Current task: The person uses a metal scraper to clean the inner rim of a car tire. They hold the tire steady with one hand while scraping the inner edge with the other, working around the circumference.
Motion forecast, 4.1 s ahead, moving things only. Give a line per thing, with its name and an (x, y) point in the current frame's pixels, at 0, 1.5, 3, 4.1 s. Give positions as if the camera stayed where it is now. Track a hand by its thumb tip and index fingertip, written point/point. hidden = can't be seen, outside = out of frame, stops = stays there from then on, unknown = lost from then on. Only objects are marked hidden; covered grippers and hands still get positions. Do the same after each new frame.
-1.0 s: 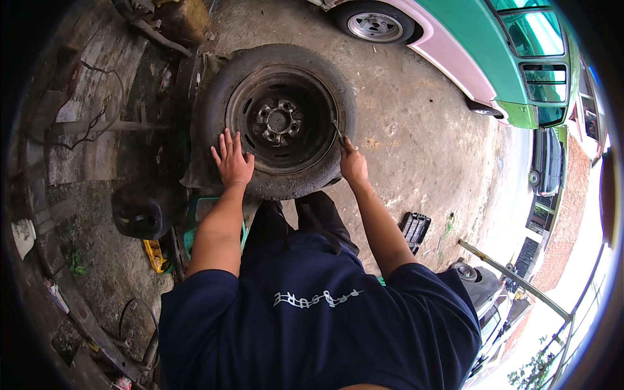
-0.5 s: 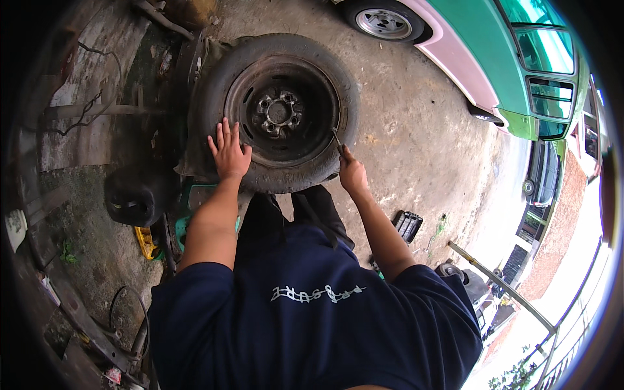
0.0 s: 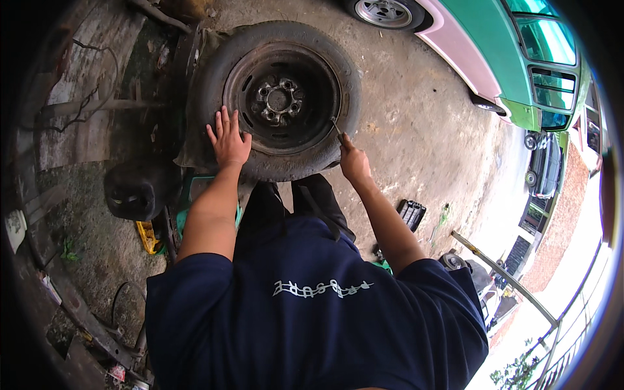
metal scraper: (339, 134) (344, 132) (343, 136) (322, 67)
right hand: (342, 147)/(343, 133) (347, 140)/(343, 133) (348, 137)/(343, 132) (322, 81)/(325, 71)

